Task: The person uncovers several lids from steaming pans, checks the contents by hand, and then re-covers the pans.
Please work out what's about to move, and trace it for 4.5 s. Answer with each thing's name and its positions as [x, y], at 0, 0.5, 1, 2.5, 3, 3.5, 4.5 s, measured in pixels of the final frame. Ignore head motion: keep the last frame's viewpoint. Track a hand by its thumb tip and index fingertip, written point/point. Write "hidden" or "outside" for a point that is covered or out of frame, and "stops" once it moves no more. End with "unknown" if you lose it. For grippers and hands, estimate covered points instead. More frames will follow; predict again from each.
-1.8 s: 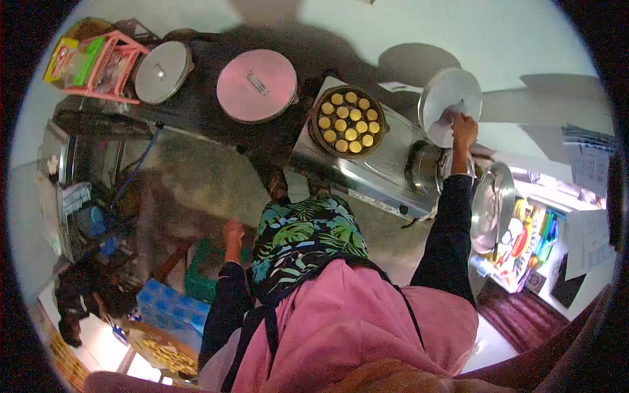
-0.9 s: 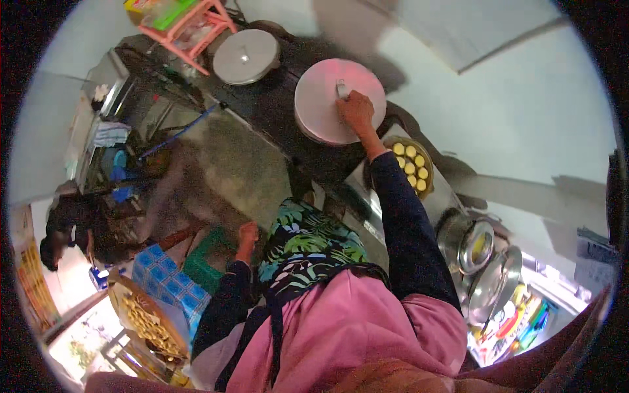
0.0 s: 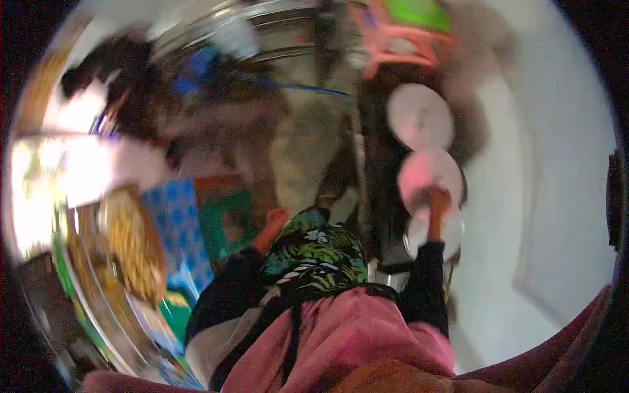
round aluminium lid with handle: [430, 182] [458, 236] [428, 297] [454, 290] stops
round aluminium lid with handle: [436, 233] [436, 233] [436, 233] [465, 292] [442, 306] [423, 334] hidden
left hand: [286, 212]/[289, 208] [272, 254]/[277, 253] [282, 199]/[283, 202] [264, 197]/[272, 198] [283, 178]/[286, 181] [286, 216]/[286, 216] [289, 265]/[289, 266]
right hand: [428, 190]/[433, 191] [463, 242]/[462, 248] [427, 299]/[425, 305] [468, 289]/[467, 296] [444, 304]/[443, 312] [428, 338]/[425, 342] [396, 233]/[398, 233]

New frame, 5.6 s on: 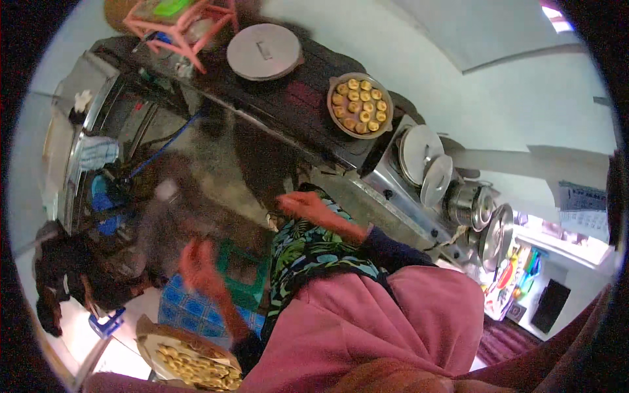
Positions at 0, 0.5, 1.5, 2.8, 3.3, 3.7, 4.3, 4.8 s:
small metal spatula: hidden [371, 129] [365, 110] [359, 129] [363, 121] [359, 121] [370, 133] [361, 127]
left hand: [208, 246]/[200, 241] [289, 199]/[279, 188] [350, 108]/[352, 100] [339, 122]/[340, 109] [319, 139]/[326, 131] [270, 191]/[265, 181] [264, 187]/[258, 177] [260, 176]/[248, 171]
right hand: [286, 204]/[281, 201] [371, 133]/[368, 136] [365, 122]/[366, 122] [358, 137]/[361, 135] [362, 124]/[363, 123] [360, 126]/[361, 125] [369, 139]/[372, 138] [360, 140]/[360, 139]

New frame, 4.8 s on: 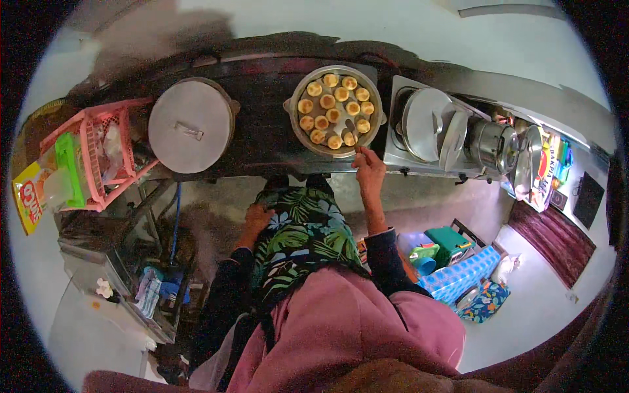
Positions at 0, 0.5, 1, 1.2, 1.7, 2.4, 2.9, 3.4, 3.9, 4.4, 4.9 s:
small metal spatula: [353, 134] [327, 135] [327, 131] [323, 122] [330, 103] [327, 111] [325, 106] [332, 102] [339, 93] [334, 99] [340, 96]
left hand: [276, 213]/[261, 208] [268, 202]/[260, 200] [238, 207]/[240, 206] [232, 211]/[236, 208] [229, 211]/[232, 209] [228, 208]/[231, 208] [234, 208]/[239, 204] [232, 207]/[237, 206] [238, 202]/[240, 203] [234, 207]/[235, 204] [237, 204]/[241, 203]
right hand: [359, 156]/[358, 150] [331, 148]/[335, 141] [329, 141]/[330, 137] [323, 136]/[326, 130] [331, 116]/[333, 111] [331, 121]/[334, 116] [329, 123]/[329, 119] [331, 114]/[334, 107] [343, 108]/[345, 105] [337, 111]/[334, 113] [339, 112]/[342, 107]

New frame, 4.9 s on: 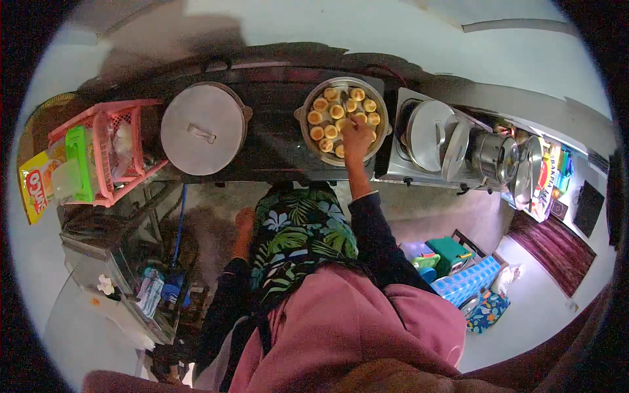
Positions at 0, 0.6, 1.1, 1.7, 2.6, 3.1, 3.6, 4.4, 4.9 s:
small metal spatula: [345, 106] [336, 117] [367, 115] [351, 102] [375, 122] [358, 110] [358, 109] [371, 119] [366, 117]
small round golden pastry: [370, 105] [370, 105] [370, 106] [368, 105] [368, 105] [354, 95] [365, 100] stops
right hand: [344, 121]/[347, 117] [339, 127]/[338, 123] [369, 126]/[370, 122] [354, 119]/[355, 115] [376, 131]/[377, 129] [366, 126]/[368, 120] [361, 125]/[365, 119] [371, 128]/[371, 124] [369, 132]/[371, 127]

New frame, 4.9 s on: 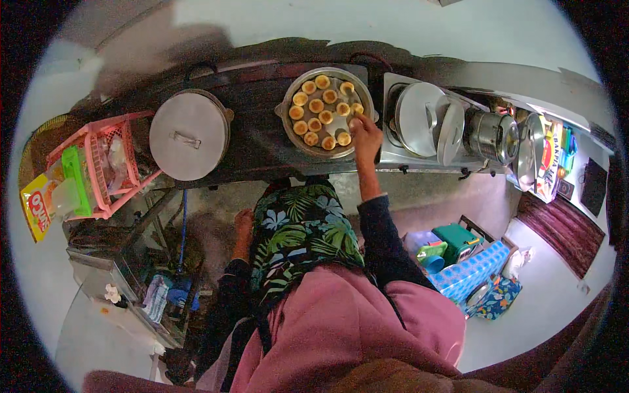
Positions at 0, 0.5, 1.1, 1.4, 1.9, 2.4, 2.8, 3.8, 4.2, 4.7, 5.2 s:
small metal spatula: [353, 106] [359, 120] [352, 118] [368, 141] [348, 138] [351, 132] [353, 141] [359, 147] [353, 149] [353, 144] [350, 154]
left hand: [247, 209]/[249, 207] [241, 208]/[243, 209] [238, 205]/[245, 202] [249, 207]/[255, 206] [255, 207]/[253, 207] [327, 137]/[325, 133] [334, 136]/[331, 137] [331, 146]/[326, 149] [336, 146]/[331, 148] [329, 135]/[323, 136] [321, 145]/[314, 146]
right hand: [357, 121]/[359, 116] [365, 139]/[364, 134] [359, 134]/[362, 128] [370, 151]/[373, 146] [356, 150]/[355, 146] [356, 150]/[356, 145] [361, 160]/[361, 154] [365, 153]/[367, 147] [367, 168]/[368, 162] [359, 155]/[359, 150] [359, 162]/[358, 157]

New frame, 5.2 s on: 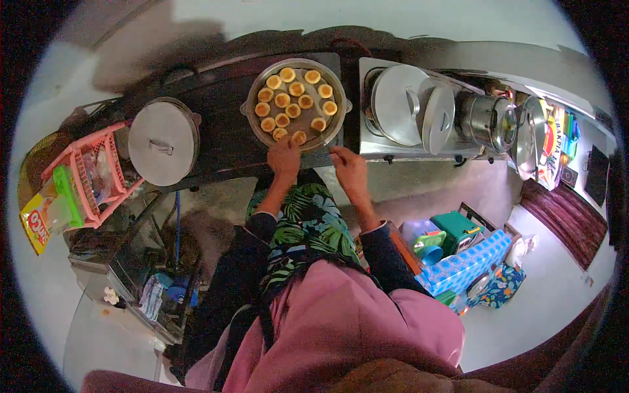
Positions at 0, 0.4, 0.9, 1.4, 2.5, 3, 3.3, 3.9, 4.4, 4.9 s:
small metal spatula: [325, 148] [317, 150] [311, 133] [310, 143] [310, 150] [307, 135] [309, 138] [302, 121] [292, 106] [287, 89]
small round golden pastry: [299, 138] [301, 132] [294, 126] [297, 130] [297, 130] [298, 133] [300, 133] hidden hidden hidden
left hand: [296, 139]/[290, 142] [300, 142]/[295, 146] [283, 145]/[280, 149] [294, 137]/[291, 140] [278, 140]/[273, 144] [278, 135]/[275, 134] [289, 132]/[282, 120] [272, 134]/[267, 131] [287, 169]/[284, 159] [275, 216]/[265, 206]
right hand: [335, 156]/[334, 151] [334, 165]/[332, 157] [321, 148]/[324, 140] [325, 161]/[326, 155] [319, 162]/[319, 156] [314, 148]/[314, 140] [317, 145]/[318, 135] [306, 133]/[309, 123] [297, 119]/[296, 109] [300, 108]/[296, 99]

